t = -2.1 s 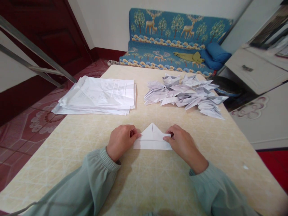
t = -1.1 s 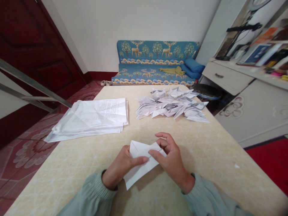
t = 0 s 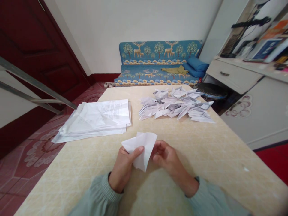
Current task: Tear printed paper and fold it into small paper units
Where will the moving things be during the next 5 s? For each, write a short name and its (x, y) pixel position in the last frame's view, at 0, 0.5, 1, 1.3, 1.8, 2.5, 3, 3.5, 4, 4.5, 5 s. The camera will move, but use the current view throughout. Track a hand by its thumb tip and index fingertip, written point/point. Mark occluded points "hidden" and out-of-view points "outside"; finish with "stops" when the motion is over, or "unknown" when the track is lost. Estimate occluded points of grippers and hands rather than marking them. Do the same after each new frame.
folded white paper: (141, 149) (142, 148) (151, 152) (153, 159) (150, 163) (149, 149) stops
left hand: (143, 147)/(143, 142) (140, 147)/(140, 144) (140, 147)/(140, 146) (146, 160)/(142, 165) (141, 160)/(145, 163) (147, 154)/(148, 155) (139, 152)/(142, 152) (139, 150)/(141, 149) (139, 150)/(140, 148) (138, 147)/(137, 146) (139, 147)/(137, 147)
right hand: (154, 157)/(152, 149) (152, 153)/(152, 155) (162, 151)/(165, 156) (163, 154)/(165, 157) (160, 159)/(159, 162) (157, 153)/(155, 156) (158, 152)/(155, 154) (158, 151)/(159, 153) (160, 151)/(167, 158) (159, 152)/(167, 159) (159, 154)/(166, 158)

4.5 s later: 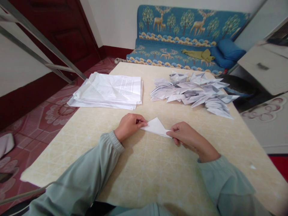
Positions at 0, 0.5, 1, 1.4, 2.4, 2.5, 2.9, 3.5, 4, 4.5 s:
folded white paper: (156, 128) (156, 128) (156, 128) (156, 128) (156, 128) (155, 127) (156, 127) (158, 119) (155, 119) (155, 121)
left hand: (146, 124)/(145, 124) (147, 125)/(145, 124) (147, 125)/(145, 124) (147, 124)/(145, 125) (147, 126)/(143, 123) (147, 127)/(143, 123) (148, 126)/(143, 123) (147, 117)/(140, 106) (160, 125)/(156, 131) (152, 123)/(148, 129)
right hand: (167, 133)/(174, 141) (167, 135)/(173, 140) (167, 134)/(172, 139) (167, 134)/(172, 139) (169, 134)/(172, 132) (167, 134)/(170, 130) (164, 133)/(167, 132) (164, 123)/(170, 126) (161, 124)/(167, 128) (161, 127)/(168, 129)

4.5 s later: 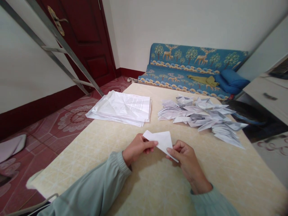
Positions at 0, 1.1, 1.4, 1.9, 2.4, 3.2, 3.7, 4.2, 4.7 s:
folded white paper: (162, 142) (166, 140) (167, 143) (169, 144) (171, 142) (171, 142) (170, 150) (163, 162) (160, 176)
left hand: (159, 143)/(155, 149) (164, 151)/(163, 160) (164, 154)/(161, 163) (164, 155)/(163, 164) (162, 147)/(159, 159) (155, 144)/(148, 151) (159, 141)/(162, 146) (163, 149)/(162, 152) (160, 145)/(154, 149)
right hand: (167, 148)/(174, 152) (165, 145)/(168, 154) (175, 142)/(175, 154) (186, 141)/(181, 152) (189, 141)/(183, 152) (178, 145)/(182, 131) (178, 143)/(176, 145) (165, 151)/(164, 152) (158, 162)/(164, 165)

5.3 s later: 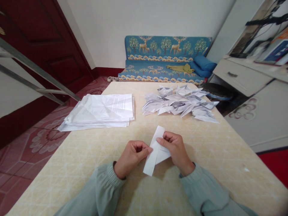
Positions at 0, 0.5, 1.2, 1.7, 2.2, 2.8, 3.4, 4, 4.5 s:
folded white paper: (157, 151) (164, 139) (146, 139) (143, 146) (147, 153) (155, 135) (156, 137) (157, 138) (157, 140)
left hand: (153, 149)/(149, 156) (152, 148)/(151, 152) (128, 127)/(129, 134) (137, 130)/(138, 137) (133, 127)/(135, 135) (157, 133)/(161, 129) (155, 132)/(162, 137) (159, 139)/(162, 133) (155, 138)/(159, 135)
right hand: (157, 139)/(161, 144) (167, 131)/(169, 137) (157, 138)/(156, 141) (164, 138)/(152, 143) (149, 150)/(154, 156) (157, 138)/(156, 131) (158, 137)/(158, 133) (156, 139)/(159, 133) (158, 137)/(159, 133)

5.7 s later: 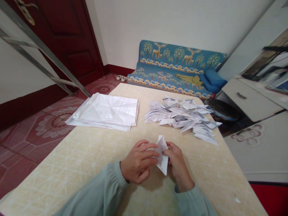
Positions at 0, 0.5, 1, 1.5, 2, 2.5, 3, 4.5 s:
folded white paper: (162, 155) (150, 160) (150, 159) (153, 160) (152, 160) (153, 157) (150, 159) (156, 165)
left hand: (153, 171)/(161, 166) (150, 152)/(151, 155) (151, 149)/(150, 153) (153, 154)/(155, 152) (152, 151)/(153, 152) (154, 154)/(156, 154) (155, 155)/(153, 151) (153, 153)/(151, 149)
right hand: (163, 152)/(162, 146) (157, 150)/(155, 145) (157, 151)/(156, 153) (158, 150)/(158, 154) (156, 152)/(158, 154) (154, 157)/(158, 154) (156, 153)/(158, 157) (159, 155)/(157, 154)

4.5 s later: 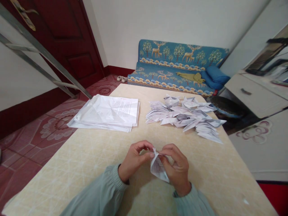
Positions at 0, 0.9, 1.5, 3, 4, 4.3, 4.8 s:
folded white paper: (158, 166) (158, 173) (153, 172) (155, 178) (157, 155) (157, 157) (160, 160)
left hand: (155, 154)/(153, 150) (157, 157)/(155, 156) (152, 151)/(151, 152) (159, 160)/(156, 159) (156, 156)/(153, 158) (158, 157)/(155, 159) (155, 153)/(156, 150)
right hand: (162, 156)/(159, 155) (161, 159)/(159, 158) (160, 158)/(156, 155) (155, 157)/(156, 159) (165, 149)/(161, 147) (158, 152)/(159, 151) (162, 150)/(162, 154)

